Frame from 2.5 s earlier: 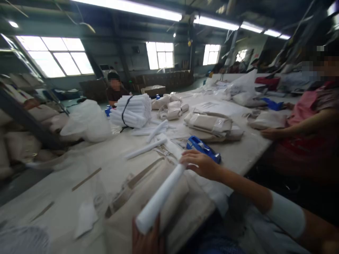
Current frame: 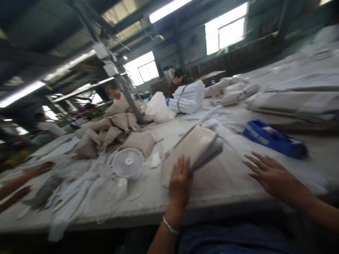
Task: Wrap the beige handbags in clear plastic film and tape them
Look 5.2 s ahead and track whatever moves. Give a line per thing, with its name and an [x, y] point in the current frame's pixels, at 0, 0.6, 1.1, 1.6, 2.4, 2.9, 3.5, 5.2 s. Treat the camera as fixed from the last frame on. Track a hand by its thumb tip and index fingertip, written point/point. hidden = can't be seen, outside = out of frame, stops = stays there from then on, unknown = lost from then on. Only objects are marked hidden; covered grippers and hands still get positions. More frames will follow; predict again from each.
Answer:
beige handbag: [191, 155] [186, 150] [185, 148] [194, 152] [195, 164] [185, 147] [194, 155] hidden
white foam roll: [207, 158] [197, 152] [195, 150] [212, 152] [204, 148] [199, 146] [212, 159] hidden
left hand: [190, 173]/[190, 158] [185, 165]/[178, 151] [184, 165]/[178, 151] [190, 171]/[189, 159] [201, 178]/[203, 171] [185, 161]/[182, 147] [192, 171]/[193, 158] unknown
right hand: [256, 175]/[247, 166] [249, 179]/[244, 179] [210, 159]/[209, 150] [221, 125]/[220, 128] [161, 151]/[156, 143] [225, 179]/[224, 165] [211, 178]/[206, 170] unknown

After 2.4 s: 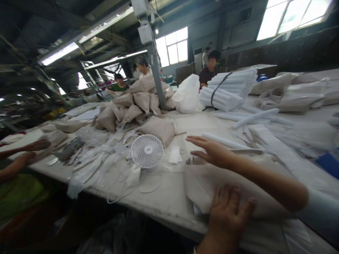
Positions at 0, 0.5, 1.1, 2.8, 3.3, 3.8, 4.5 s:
beige handbag: [236, 185] [234, 160] [242, 174] hidden hidden [240, 186] [237, 182]
white foam roll: [270, 173] [260, 167] [275, 191] hidden hidden hidden hidden
left hand: [244, 208]/[252, 201] [228, 179]/[230, 160] [233, 196]/[243, 180] unknown
right hand: [193, 154]/[186, 141] [282, 223]/[279, 199] [259, 214]/[248, 197] unknown

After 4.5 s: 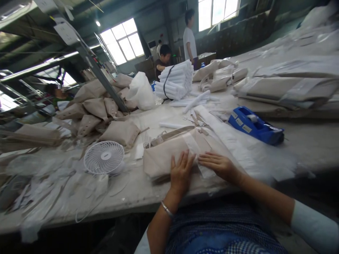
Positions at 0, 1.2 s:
translucent wrapping film strip: [197, 155] [190, 144]
right hand: [209, 164]/[198, 164] [206, 157]/[194, 152]

